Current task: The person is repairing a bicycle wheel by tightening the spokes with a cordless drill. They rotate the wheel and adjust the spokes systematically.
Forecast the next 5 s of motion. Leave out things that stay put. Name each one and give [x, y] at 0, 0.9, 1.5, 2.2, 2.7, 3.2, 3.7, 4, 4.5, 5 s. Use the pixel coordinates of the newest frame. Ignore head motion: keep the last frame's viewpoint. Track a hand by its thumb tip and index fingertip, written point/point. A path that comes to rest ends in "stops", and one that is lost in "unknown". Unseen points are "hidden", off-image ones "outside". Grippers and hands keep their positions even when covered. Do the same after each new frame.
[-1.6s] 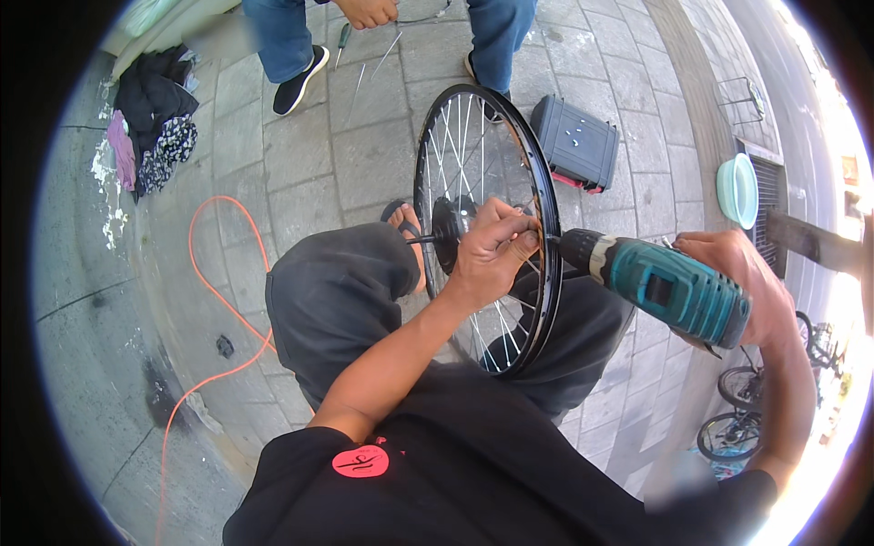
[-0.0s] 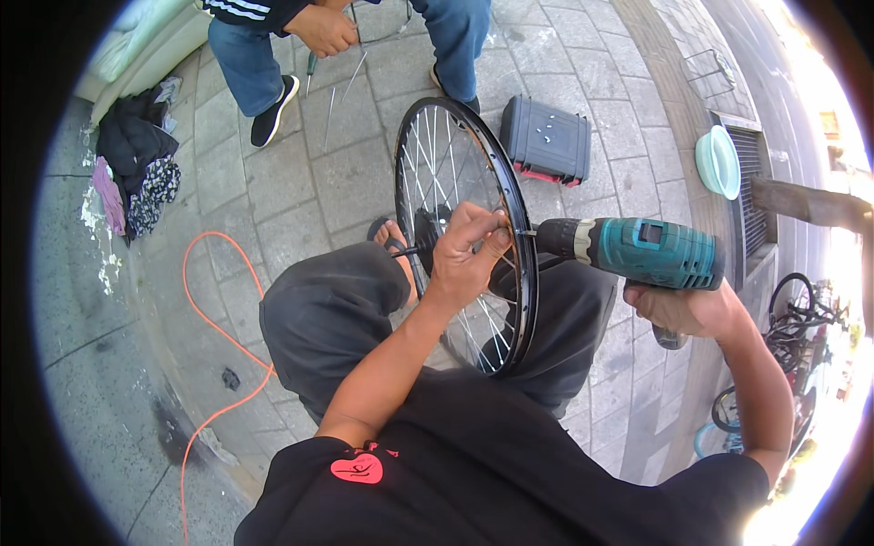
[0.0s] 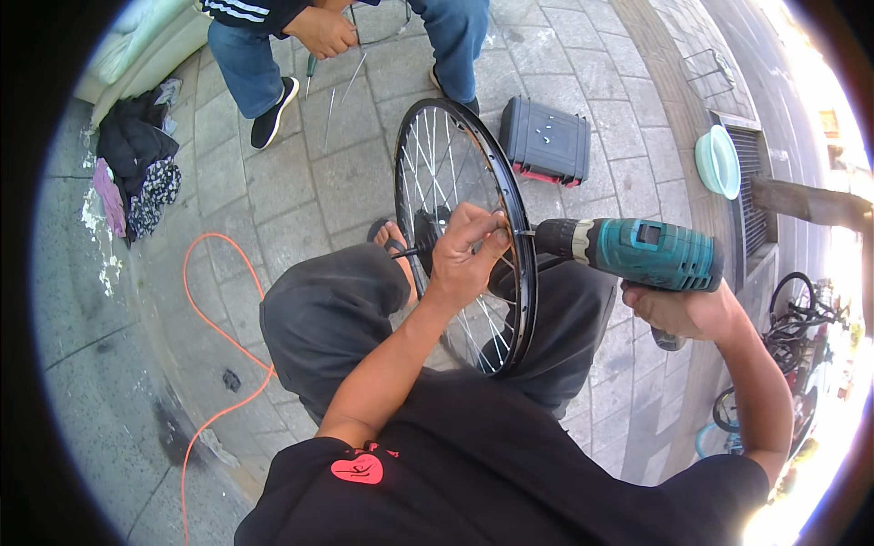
teal cordless drill: [647, 254] [649, 246] [640, 253] [655, 299] [672, 268] [655, 267] [640, 284] [648, 259] [650, 235] [662, 226]
right hand: [627, 300]/[624, 282] [630, 280]/[625, 265] [622, 296]/[622, 281] [654, 325]/[660, 306] [647, 311]/[639, 295] [637, 309]/[630, 297] [658, 282]/[634, 244] [674, 241]/[635, 207] [667, 240]/[649, 212] [678, 248]/[669, 212]

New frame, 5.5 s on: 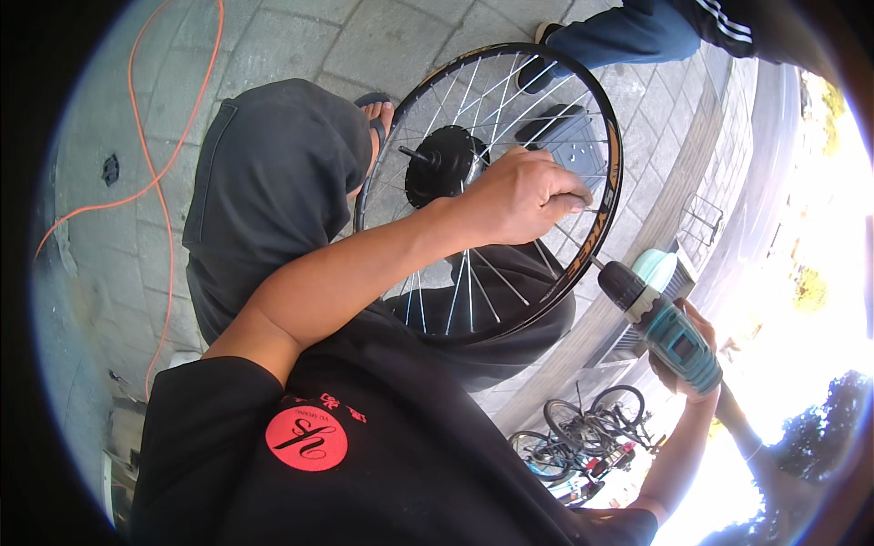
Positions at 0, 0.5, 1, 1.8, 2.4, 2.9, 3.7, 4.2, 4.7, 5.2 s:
teal cordless drill: [669, 336] [617, 377] [588, 391] [566, 384] [592, 382] [590, 379] [607, 377] [620, 387] stops
black spoked bicycle wheel: [485, 191] [487, 190] [503, 206] [519, 220] [511, 215] [507, 211] [499, 204] [476, 202] stops
left hand: [575, 208]/[582, 201] [562, 233]/[570, 228] [511, 274]/[521, 269] [517, 272]/[523, 266] [513, 271]/[521, 265] [513, 270]/[518, 265] [514, 270]/[523, 269] [515, 281]/[529, 280] stops
right hand: [651, 352]/[656, 334] [603, 375]/[615, 356] [575, 400]/[589, 377] [566, 386]/[584, 363] [606, 362]/[616, 352] [605, 356]/[614, 344] [631, 357]/[634, 342] [630, 367]/[635, 350] stops

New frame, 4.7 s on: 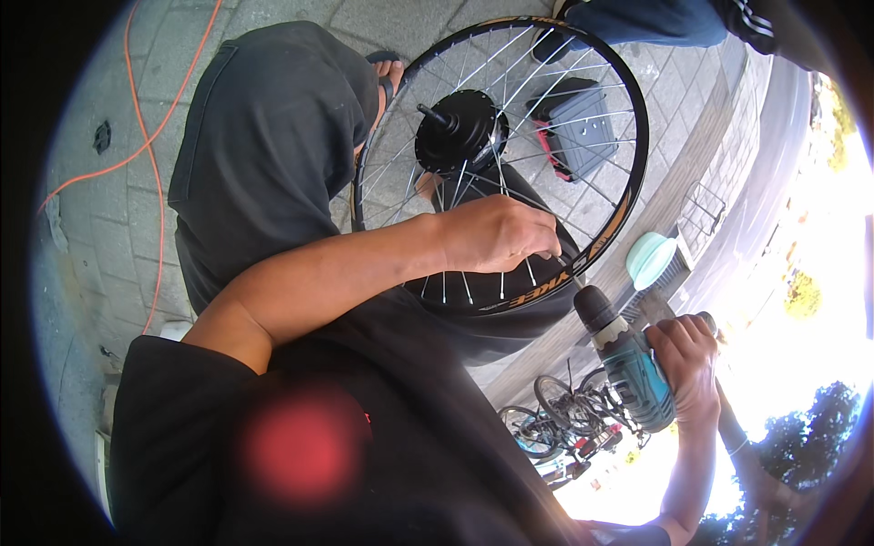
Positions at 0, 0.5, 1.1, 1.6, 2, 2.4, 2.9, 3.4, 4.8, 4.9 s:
teal cordless drill: [634, 369] [633, 368] [614, 371] [561, 401] [551, 381] [555, 374] [567, 366] [592, 377] stops
black spoked bicycle wheel: [497, 161] [497, 162] [514, 164] [521, 179] [529, 188] [529, 188] [528, 188] [508, 174] stops
left hand: [531, 251]/[548, 251] [532, 251]/[548, 252] [574, 230]/[577, 228] [510, 259]/[520, 259] [510, 253]/[511, 255] [509, 251]/[510, 251] [511, 254]/[514, 254] [519, 258]/[526, 258] [556, 239]/[565, 231] [560, 249]/[569, 241]
right hand: [644, 354]/[651, 334] [643, 348]/[648, 332] [628, 358]/[636, 341] [577, 390]/[589, 372] [557, 379]/[575, 357] [566, 369]/[582, 351] [568, 380]/[586, 348] [574, 384]/[585, 380] [582, 374]/[592, 353] [577, 375]/[588, 355]

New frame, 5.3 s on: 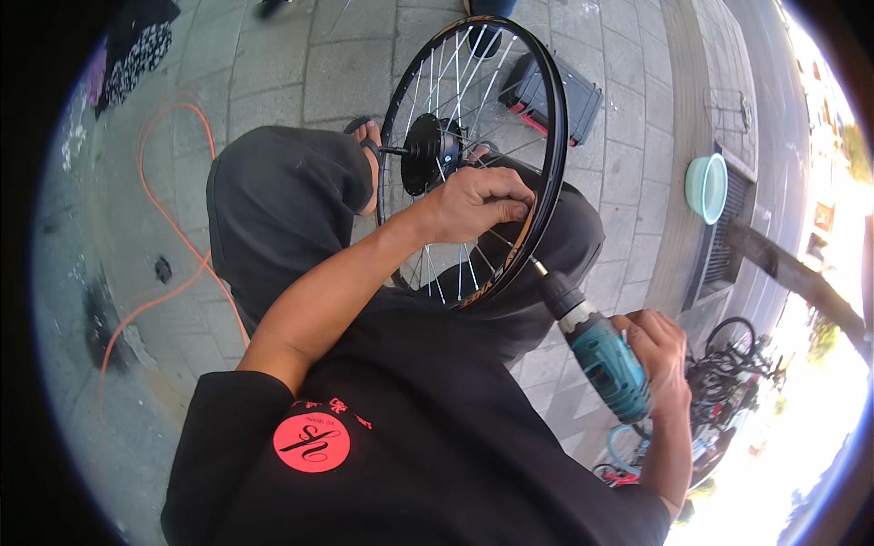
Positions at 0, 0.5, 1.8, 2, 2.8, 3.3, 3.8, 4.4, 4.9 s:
teal cordless drill: [605, 358] [605, 314] [640, 299] [661, 305] [668, 304] [645, 311] [608, 343] [615, 352] [623, 353]
left hand: [523, 215]/[534, 205] [510, 205]/[518, 203] [530, 211]/[537, 208] [538, 212]/[545, 208] [544, 210]/[551, 206] [550, 170]/[556, 158] [542, 221]/[545, 211] [551, 219]/[560, 211] [538, 222]/[545, 212]
right hand: [613, 344]/[615, 320] [602, 321]/[611, 291] [642, 325]/[652, 302] [645, 327]/[650, 312] [652, 320]/[647, 305] [632, 334]/[644, 312] [591, 358]/[600, 350] [576, 360]/[585, 346] [590, 359]/[589, 359]

